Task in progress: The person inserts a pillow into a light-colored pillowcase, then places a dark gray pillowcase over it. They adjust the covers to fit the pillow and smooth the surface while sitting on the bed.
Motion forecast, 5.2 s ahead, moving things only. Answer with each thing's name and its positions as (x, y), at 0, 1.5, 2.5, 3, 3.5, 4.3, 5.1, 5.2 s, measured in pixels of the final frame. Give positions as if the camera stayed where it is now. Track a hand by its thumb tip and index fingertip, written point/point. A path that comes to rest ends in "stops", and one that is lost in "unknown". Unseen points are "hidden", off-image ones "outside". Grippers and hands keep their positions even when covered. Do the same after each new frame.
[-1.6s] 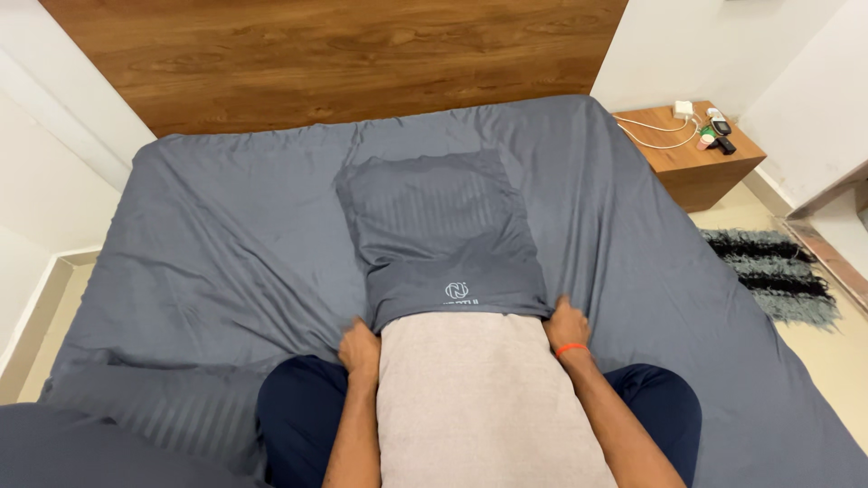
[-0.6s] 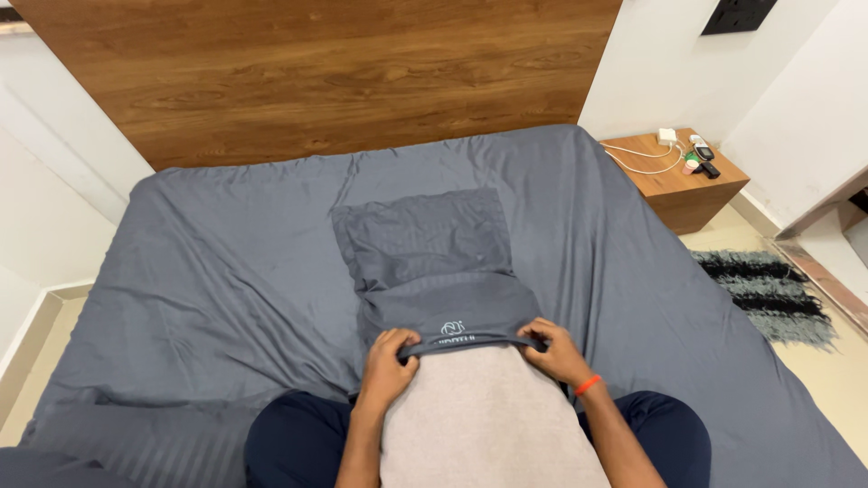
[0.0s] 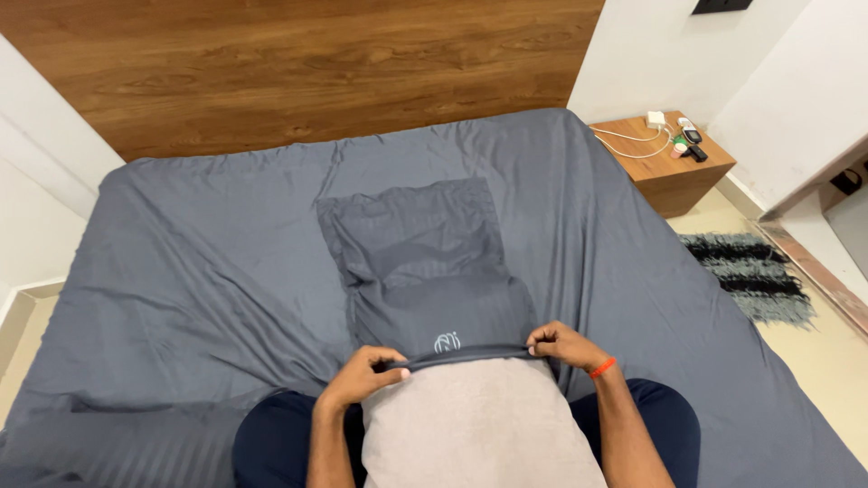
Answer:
left hand: (407, 376)/(399, 374) (393, 351)/(383, 362) (368, 366)/(368, 358) (370, 341)/(366, 346) (398, 337)/(394, 331) (421, 336)/(417, 330) (380, 350)/(378, 342) (382, 348)/(380, 341)
right hand: (533, 352)/(538, 360) (525, 332)/(529, 337) (547, 332)/(552, 339) (536, 311)/(544, 313) (517, 323)/(514, 315) (501, 325)/(500, 322) (526, 335)/(528, 340) (528, 334)/(529, 340)

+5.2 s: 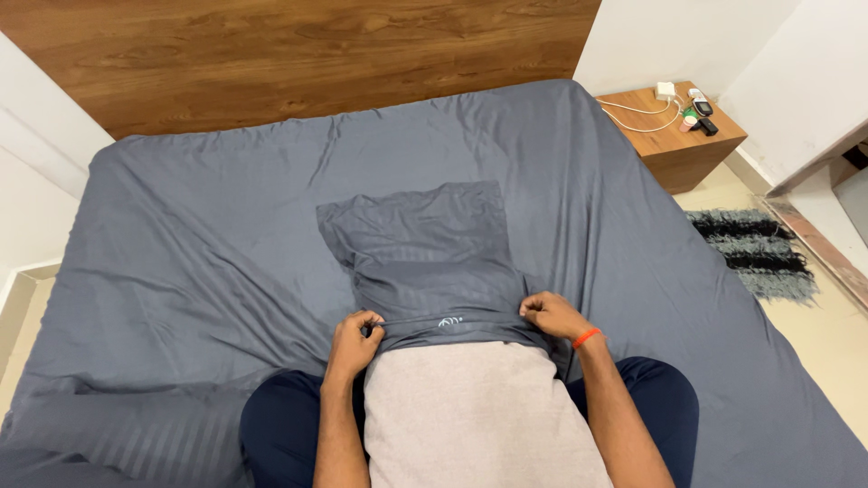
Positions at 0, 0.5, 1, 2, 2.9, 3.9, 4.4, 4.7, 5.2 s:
dark gray pillowcase with white logo: (430, 267) (433, 265) (437, 262) (427, 258) (434, 269) (432, 273) (436, 274) (432, 272) (472, 201)
pillow in light beige cover: (472, 409) (472, 402) (474, 398) (470, 384) (486, 419) (483, 419) (482, 415) (479, 412) (560, 386)
left hand: (380, 327)/(378, 319) (366, 317)/(363, 324) (370, 331)/(374, 326) (393, 308)/(388, 295) (433, 323)/(430, 325) (385, 307)/(361, 305) (403, 326)/(366, 321) (394, 314)/(372, 314) (466, 252)/(475, 247)
right hand: (528, 310)/(529, 315) (545, 284)/(546, 292) (542, 300)/(549, 309) (510, 294)/(509, 285) (501, 306)/(504, 307) (521, 291)/(535, 279) (518, 308)/(542, 306) (506, 306)/(534, 273) (457, 243)/(515, 225)

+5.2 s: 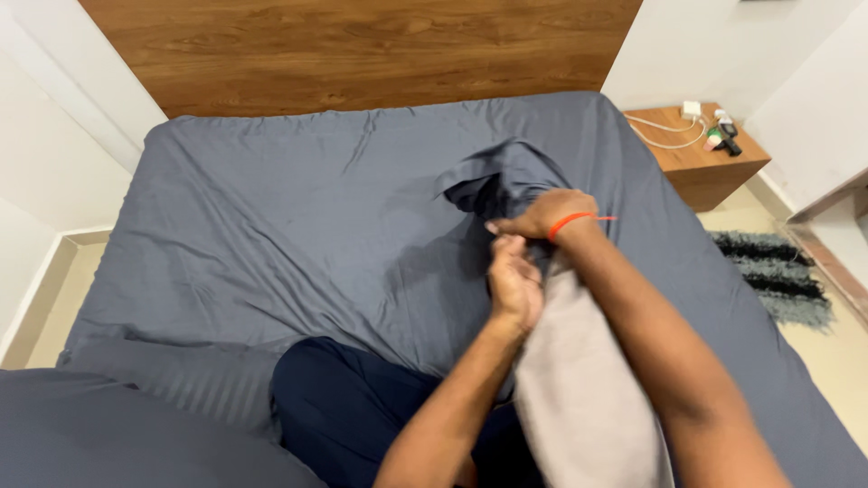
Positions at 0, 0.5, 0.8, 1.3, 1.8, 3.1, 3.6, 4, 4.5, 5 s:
dark gray pillowcase with white logo: (513, 192) (630, 220) (636, 236) (545, 87) (496, 13) (480, 221) (477, 242) (478, 245) (482, 248) (481, 256)
pillow in light beige cover: (580, 369) (691, 379) (665, 372) (538, 243) (496, 177) (496, 362) (499, 388) (498, 381) (497, 385) (497, 390)
left hand: (503, 238)/(511, 235) (536, 310)/(542, 319) (553, 283)/(551, 282) (441, 84)/(417, 79) (399, 60)/(388, 61) (439, 292)/(437, 277) (452, 327)/(428, 334) (428, 303)/(419, 286) (436, 299)/(427, 293) (425, 303)/(418, 307)
right hand: (496, 228)/(549, 220) (706, 260)/(701, 266) (715, 272)/(699, 268) (647, 158)/(640, 154) (571, 158)/(573, 159) (535, 305)/(528, 283) (554, 321)/(562, 335) (546, 310)/(552, 301) (548, 305)/(551, 311) (553, 315)/(553, 320)

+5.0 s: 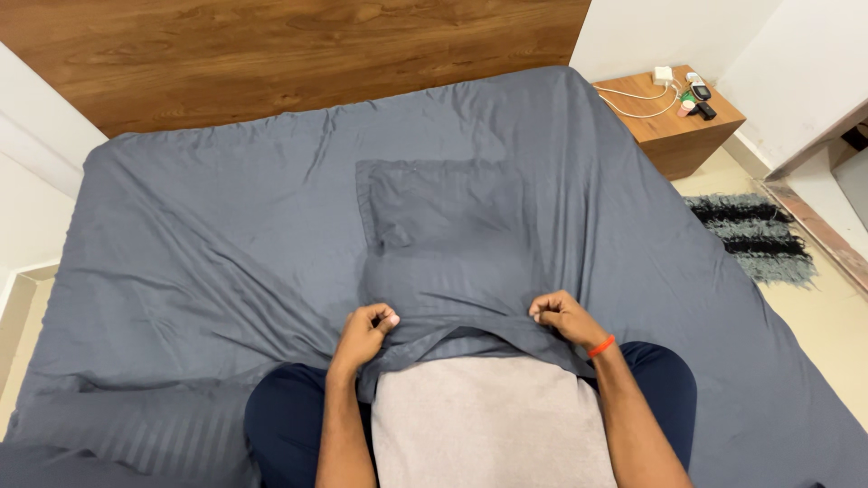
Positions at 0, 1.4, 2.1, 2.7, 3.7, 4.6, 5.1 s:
dark gray pillowcase with white logo: (453, 263) (454, 269) (462, 285) (452, 245) (451, 261) (449, 227) (452, 235)
pillow in light beige cover: (484, 405) (481, 395) hidden hidden hidden hidden (468, 368)
left hand: (398, 322)/(391, 327) (379, 312)/(360, 300) (376, 195)/(346, 188) (373, 147)/(343, 134) (342, 177)/(321, 173) (376, 196)/(370, 190) (424, 309)/(414, 308)
right hand: (535, 317)/(536, 321) (528, 301)/(547, 282) (530, 213)/(536, 209) (511, 138)/(530, 105) (500, 157)/(508, 145) (503, 239)/(502, 220) (493, 307)/(496, 305)

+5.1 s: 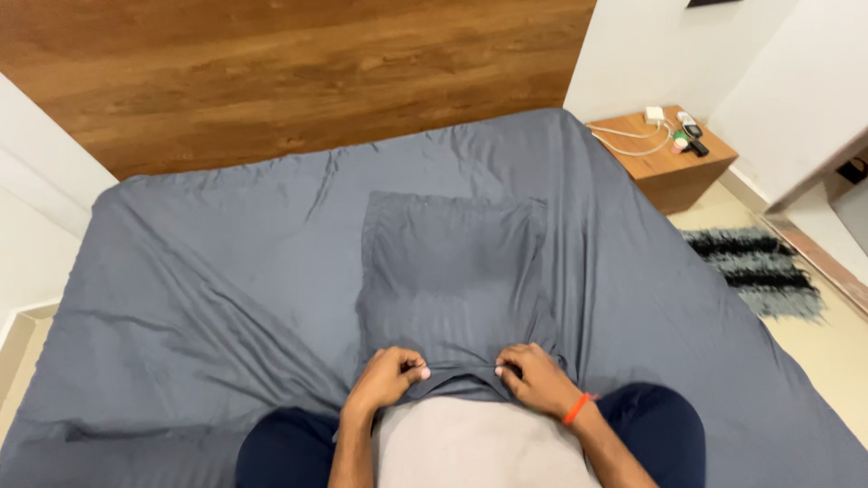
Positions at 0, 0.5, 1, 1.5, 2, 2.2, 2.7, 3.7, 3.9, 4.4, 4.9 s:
dark gray pillowcase with white logo: (456, 296) (455, 315) (458, 315) (453, 316) (454, 318) (457, 319) (458, 321) (462, 325) (459, 327) (463, 324) (490, 292)
pillow in light beige cover: (475, 436) (482, 461) (490, 460) (480, 461) (484, 464) (483, 465) (487, 465) (488, 461) (486, 461) (489, 461) (578, 423)
left hand: (429, 373)/(419, 371) (413, 387)/(402, 399) (395, 377)/(389, 366) (398, 366)/(392, 357) (397, 361)/(385, 377) (389, 357)/(383, 370) (393, 366)/(387, 372) (404, 360)/(400, 366) (404, 362)/(398, 371) (404, 357)/(379, 354) (439, 353)/(442, 357)
right hand: (498, 371)/(501, 368) (500, 376)/(507, 375) (538, 353)/(536, 344) (526, 352)/(527, 348) (538, 337)/(541, 336) (533, 349)/(538, 353) (539, 340)/(540, 345) (523, 341)/(527, 344) (520, 352)/(529, 358) (535, 346)/(545, 352) (539, 285)/(551, 249)

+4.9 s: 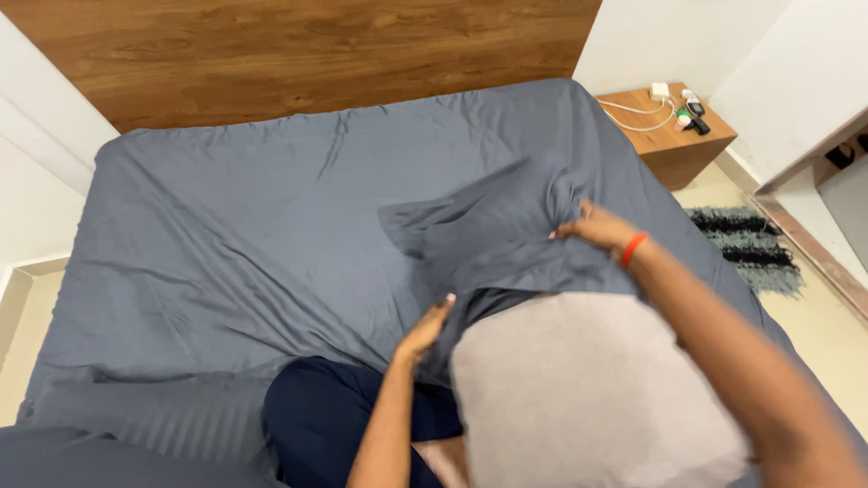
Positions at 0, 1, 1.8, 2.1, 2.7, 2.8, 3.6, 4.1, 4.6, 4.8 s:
dark gray pillowcase with white logo: (505, 244) (434, 233) (446, 258) (452, 260) (438, 230) (437, 225) (456, 261) (457, 252) (461, 258) (461, 263)
pillow in light beige cover: (583, 366) (486, 355) (484, 333) (484, 333) (484, 333) (475, 338) (499, 389) (497, 375) (499, 388) (503, 393)
left hand: (452, 300)/(450, 307) (402, 291)/(366, 270) (349, 218)/(323, 224) (347, 188)/(343, 192) (428, 258)/(425, 255) (449, 303)/(442, 279) (476, 328)/(464, 335) (462, 303)/(457, 299) (462, 309)/(447, 319) (461, 329)/(449, 335)
right hand: (555, 237)/(567, 205) (508, 258)/(535, 235) (523, 187)/(527, 194) (512, 160)/(514, 162) (504, 263)/(500, 248) (503, 292)/(497, 273) (536, 333)/(542, 339) (541, 297)/(542, 294) (545, 308)/(551, 310) (547, 309)/(551, 312)

